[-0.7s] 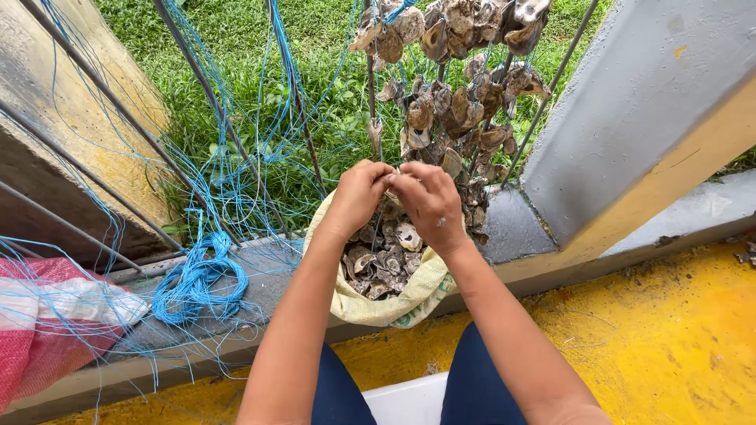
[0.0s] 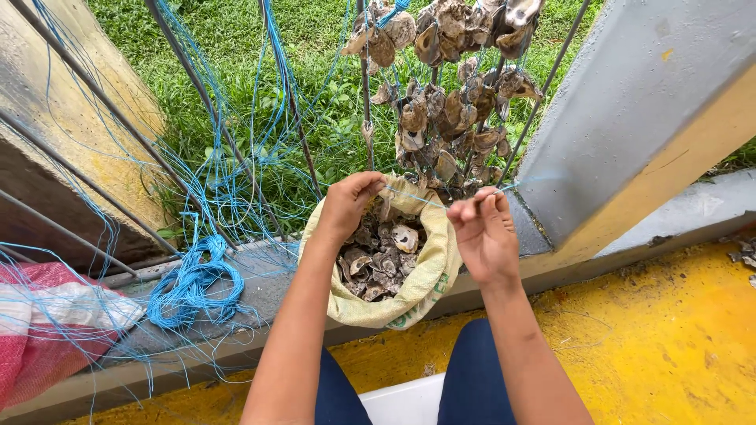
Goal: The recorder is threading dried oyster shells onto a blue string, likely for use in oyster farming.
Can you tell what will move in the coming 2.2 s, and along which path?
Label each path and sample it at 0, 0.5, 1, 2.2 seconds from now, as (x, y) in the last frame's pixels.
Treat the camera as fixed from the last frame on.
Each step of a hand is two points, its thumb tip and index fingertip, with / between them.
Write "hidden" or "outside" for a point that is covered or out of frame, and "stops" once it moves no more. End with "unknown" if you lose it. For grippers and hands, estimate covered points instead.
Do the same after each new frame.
thin blue string: (431, 202) (428, 237) (407, 254) (403, 272)
small oyster shell: (399, 196) (391, 207) (396, 209) (401, 221)
left hand: (380, 187)/(383, 179) (385, 193)/(390, 182) (391, 199)/(398, 187) (395, 205)/(389, 187)
right hand: (486, 202)/(476, 202) (451, 266)/(443, 271) (429, 292)/(419, 297) (412, 306)/(404, 310)

